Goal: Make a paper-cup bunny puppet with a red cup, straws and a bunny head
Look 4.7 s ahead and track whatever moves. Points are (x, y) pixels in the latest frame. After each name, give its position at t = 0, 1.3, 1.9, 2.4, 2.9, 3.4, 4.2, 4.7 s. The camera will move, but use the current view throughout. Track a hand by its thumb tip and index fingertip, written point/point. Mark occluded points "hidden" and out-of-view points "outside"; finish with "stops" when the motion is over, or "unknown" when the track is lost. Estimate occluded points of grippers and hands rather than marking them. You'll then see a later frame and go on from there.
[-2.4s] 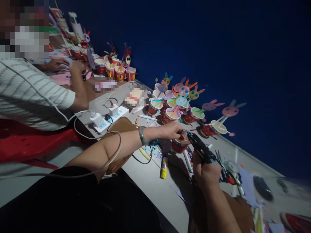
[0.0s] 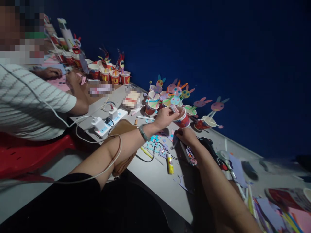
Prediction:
red paper cup with straws: (182, 118) hidden (180, 151) (180, 157) (178, 158) (178, 158) (180, 154) (180, 154)
lilac paper bunny head with pink ears: hidden (200, 133) (214, 132) (198, 137) (190, 135) (189, 135) (187, 130) (188, 131)
right hand: (177, 134)/(177, 132) (201, 131)/(206, 131) (210, 131)/(212, 126) (195, 137)/(196, 128) (188, 137)/(189, 127) (184, 137)/(189, 125) (183, 133)/(193, 127) (183, 134)/(184, 133)

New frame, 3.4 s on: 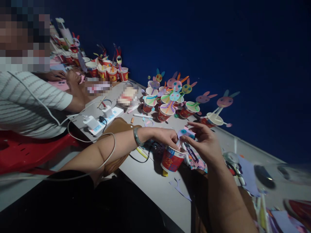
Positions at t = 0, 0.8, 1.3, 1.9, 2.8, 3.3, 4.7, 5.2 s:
left hand: (182, 155)/(169, 149) (186, 150)/(169, 143) (185, 151)/(169, 145) (183, 150)/(172, 147) (181, 151)/(168, 147) (180, 155)/(169, 149) (182, 154)/(171, 149) (183, 154)/(169, 149)
right hand: (181, 136)/(187, 123) (180, 131)/(193, 125) (179, 133)/(181, 131) (186, 130)/(184, 130) (185, 132)/(185, 130) (182, 133)/(185, 135) (207, 123)/(189, 131) (199, 126)/(187, 132)

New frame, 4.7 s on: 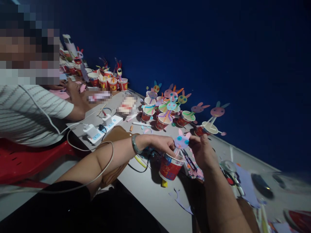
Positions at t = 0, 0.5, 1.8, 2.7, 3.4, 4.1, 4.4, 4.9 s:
left hand: (180, 163)/(170, 158) (181, 163)/(168, 158) (179, 160)/(170, 156) (174, 155)/(168, 152) (183, 159)/(167, 152) (177, 158)/(172, 156) (176, 156)/(174, 157) (177, 159)/(174, 158)
right hand: (202, 133)/(186, 140) (195, 135)/(185, 141) (188, 144)/(192, 136) (178, 146)/(177, 147) (206, 143)/(209, 154) (176, 143)/(175, 142) (176, 142)/(177, 143) (181, 141)/(181, 139)

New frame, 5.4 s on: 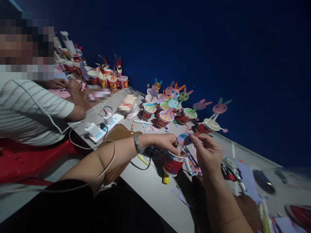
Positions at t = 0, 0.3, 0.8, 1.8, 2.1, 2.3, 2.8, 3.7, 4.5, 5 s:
red paper cup with straws: (173, 162) (174, 162) (175, 162) (179, 146) (178, 147) (179, 146) (184, 139) (179, 142) (183, 138) (191, 134)
lilac paper bunny head with pink ears: (185, 138) (185, 138) (185, 137) (180, 125) (181, 127) (183, 126) (191, 119) (186, 124) (195, 120) (212, 117)
left hand: (183, 158)/(169, 150) (181, 157)/(175, 156) (178, 154)/(175, 154) (184, 142)/(181, 139) (182, 144)/(179, 141) (182, 143)/(181, 140) (182, 125)/(183, 123) (188, 135)/(183, 132) (185, 123)/(183, 122) (188, 138)/(185, 126)
right hand: (190, 135)/(191, 139) (186, 138)/(186, 139) (177, 141)/(178, 139) (174, 149)/(176, 137) (174, 151)/(176, 140) (175, 150)/(176, 139) (178, 143)/(183, 131) (175, 146)/(179, 135) (178, 143)/(183, 130) (184, 140)/(197, 123)

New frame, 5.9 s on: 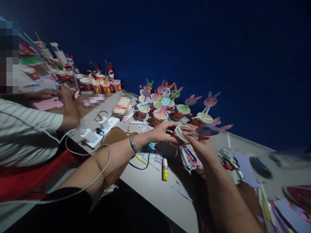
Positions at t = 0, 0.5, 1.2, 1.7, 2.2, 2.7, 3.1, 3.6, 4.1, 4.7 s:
red paper cup with straws: (182, 135) (183, 137) (183, 138) (183, 139) (183, 142) (182, 144) (182, 142) (182, 132) (178, 134) (174, 136)
lilac paper bunny head with pink ears: (208, 131) (206, 133) (202, 133) (201, 135) (200, 136) (200, 134) (200, 129) (191, 113) (184, 119) (173, 126)
left hand: (179, 143)/(184, 130) (180, 144)/(188, 130) (180, 147)/(190, 131) (182, 146)/(190, 132) (183, 143)/(186, 135) (182, 149)/(187, 136) (180, 149)/(183, 134) (179, 138)/(178, 122) (180, 139)/(179, 122) (180, 140)/(178, 138)
right hand: (182, 131)/(180, 126) (181, 134)/(181, 135) (179, 137)/(180, 138) (180, 138)/(183, 140) (183, 139)/(186, 141) (179, 138)/(181, 140) (183, 134)/(181, 128) (177, 139)/(182, 122) (174, 140)/(176, 127) (171, 142)/(170, 128)

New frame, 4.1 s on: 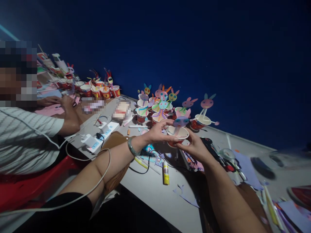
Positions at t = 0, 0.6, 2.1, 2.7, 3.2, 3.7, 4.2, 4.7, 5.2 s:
lilac paper bunny head with pink ears: (181, 121) (171, 128) (178, 121) (188, 117) (187, 117) (182, 111) (183, 112) (183, 113) (188, 118)
left hand: (179, 141)/(177, 125) (178, 142)/(176, 140) (169, 125)/(171, 123) (169, 125)/(169, 125) (168, 125)/(167, 125) (165, 122)/(165, 123) (166, 123)/(166, 124) (166, 124)/(166, 124) (170, 124)/(168, 124)
right hand: (173, 143)/(174, 129) (170, 145)/(169, 131) (170, 142)/(172, 129) (173, 140)/(179, 125) (172, 140)/(179, 126) (179, 132)/(183, 125) (185, 129)/(185, 127) (185, 130)/(186, 131) (184, 131)/(187, 132)

